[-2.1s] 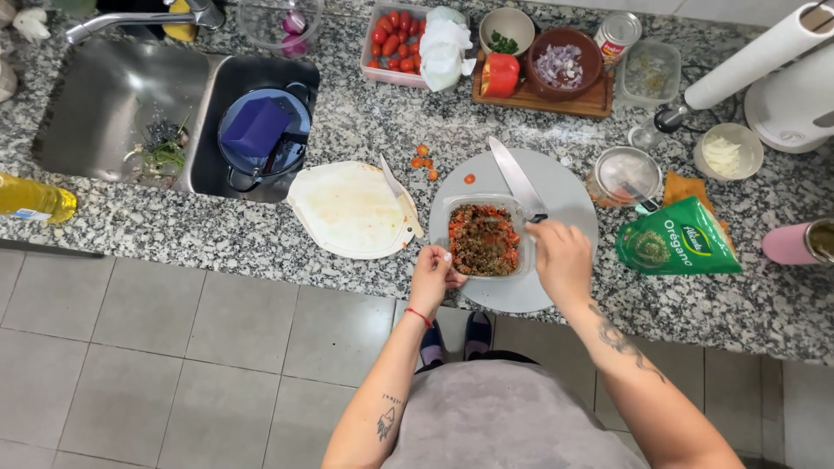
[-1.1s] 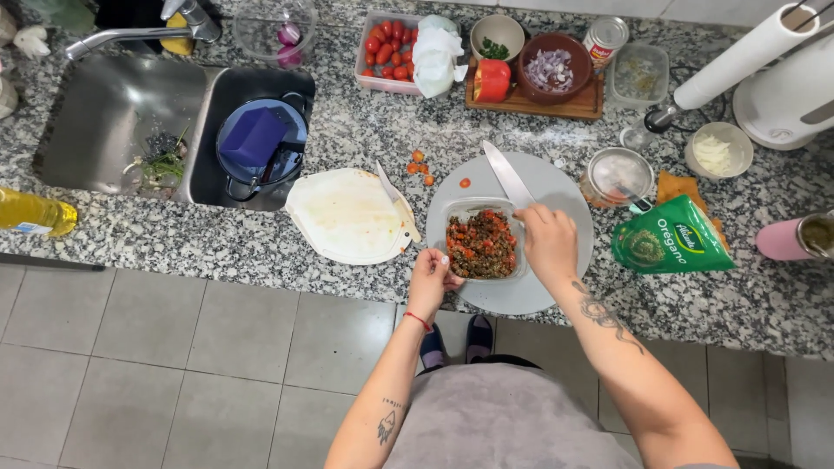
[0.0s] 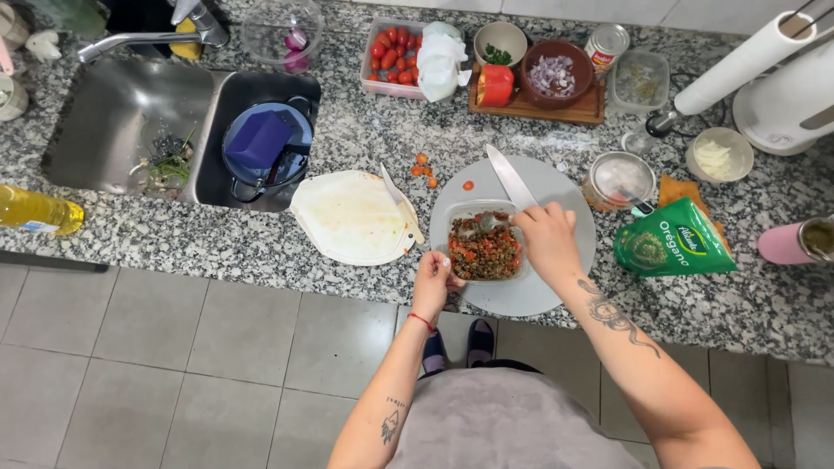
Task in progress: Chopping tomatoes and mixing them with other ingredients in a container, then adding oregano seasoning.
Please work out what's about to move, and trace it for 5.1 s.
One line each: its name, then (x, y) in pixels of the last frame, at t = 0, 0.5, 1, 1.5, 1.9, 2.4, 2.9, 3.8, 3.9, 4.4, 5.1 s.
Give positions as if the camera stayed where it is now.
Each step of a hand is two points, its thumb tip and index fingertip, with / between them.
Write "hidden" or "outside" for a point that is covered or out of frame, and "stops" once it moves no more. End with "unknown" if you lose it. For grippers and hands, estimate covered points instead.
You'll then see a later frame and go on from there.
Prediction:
metal spoon: (504, 221) (476, 246) (490, 228) (525, 267) (517, 223) (510, 225) (510, 229) (521, 228) (518, 228) (534, 219) (532, 221)
left hand: (444, 257)/(448, 263) (443, 256)/(447, 260) (441, 258)/(446, 261) (441, 261)/(445, 263) (444, 265)/(449, 267) (451, 255)/(453, 259) (464, 267)/(465, 271) (489, 278)/(478, 281) (487, 276)/(471, 277) (463, 256)/(463, 258) (456, 258)/(453, 257)
right hand: (525, 235)/(511, 224) (508, 238)/(497, 245) (521, 230)/(513, 229) (545, 259)/(537, 258) (535, 231)/(528, 227) (533, 246)/(525, 238) (531, 241)/(526, 235) (535, 238)/(531, 234) (533, 241)/(529, 237) (547, 237)/(542, 229) (543, 239)/(540, 236)

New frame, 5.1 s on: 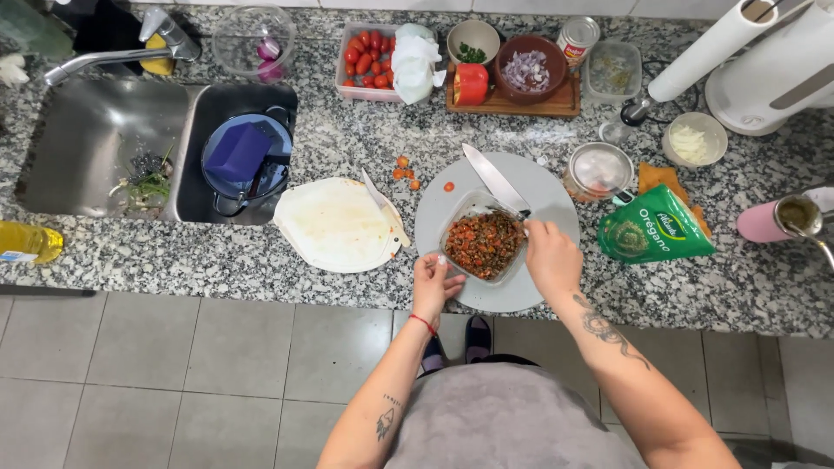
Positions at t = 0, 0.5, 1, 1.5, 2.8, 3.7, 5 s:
metal spoon: (515, 220) (513, 233) (515, 221) (516, 227) (510, 234) (496, 253) (501, 257)
left hand: (443, 261)/(440, 261) (451, 268)/(446, 271) (482, 283)/(468, 288) (452, 261)/(453, 266) (436, 264)/(441, 266) (437, 263)/(442, 266) (442, 268)/(447, 267)
right hand: (526, 238)/(524, 235) (526, 250)/(523, 245) (530, 237)/(528, 235) (539, 243)/(533, 241) (535, 238)/(527, 233) (523, 251)/(512, 247) (528, 255)/(519, 252)

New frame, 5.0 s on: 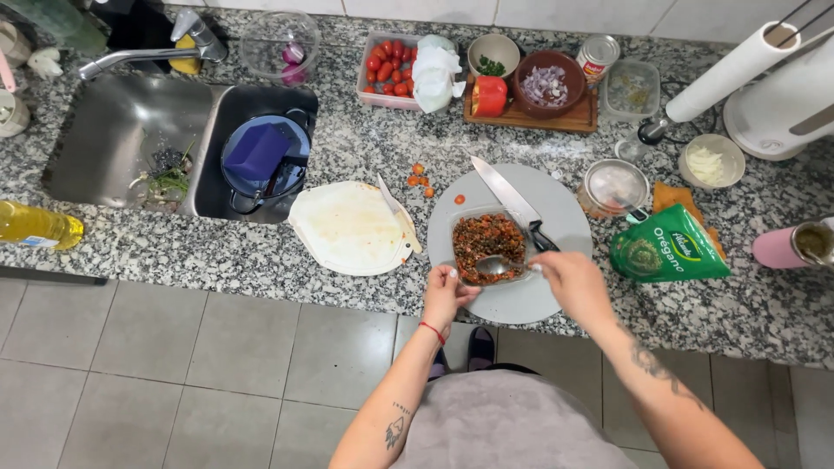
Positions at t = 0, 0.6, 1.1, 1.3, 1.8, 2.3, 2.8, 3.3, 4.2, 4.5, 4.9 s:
clear plastic container with tomato mixture: (489, 246) (492, 248) (489, 249) (488, 249) (502, 256) (507, 258) (506, 253) (499, 253) stops
metal spoon: (511, 266) (523, 230) (508, 233) (501, 264) (520, 253) (541, 239) (528, 257) (518, 246) (492, 266) (495, 264) (518, 280)
left hand: (451, 273)/(456, 273) (453, 274)/(458, 275) (453, 274)/(458, 274) (453, 274)/(457, 274) (499, 301)/(496, 301) (463, 270)/(461, 274) (468, 268)/(463, 272) (453, 267)/(456, 272) stops
right hand: (538, 264)/(529, 262) (543, 242)/(533, 233) (531, 248)/(519, 240) (527, 273)/(515, 265) (543, 273)/(535, 265) (560, 262)/(553, 254) (539, 261)/(535, 260) (545, 254)/(534, 250) (518, 253)/(508, 260) (521, 253)/(514, 257) (545, 268)/(537, 270)

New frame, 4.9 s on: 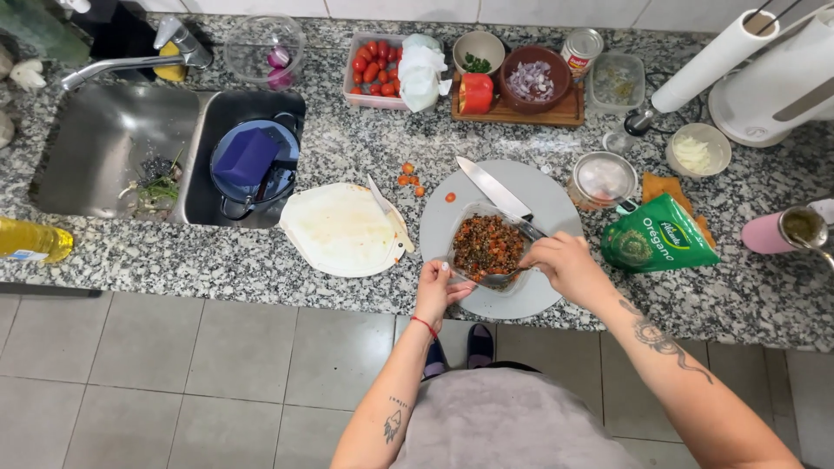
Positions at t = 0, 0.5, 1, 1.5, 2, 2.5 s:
metal spoon: (509, 274) (519, 266) (506, 224) (502, 231) (485, 248) (519, 224)
right hand: (536, 260)/(528, 263) (537, 252)/(533, 260) (532, 232)/(524, 227) (527, 243)/(519, 237) (512, 244)/(505, 245) (540, 241)/(533, 236)

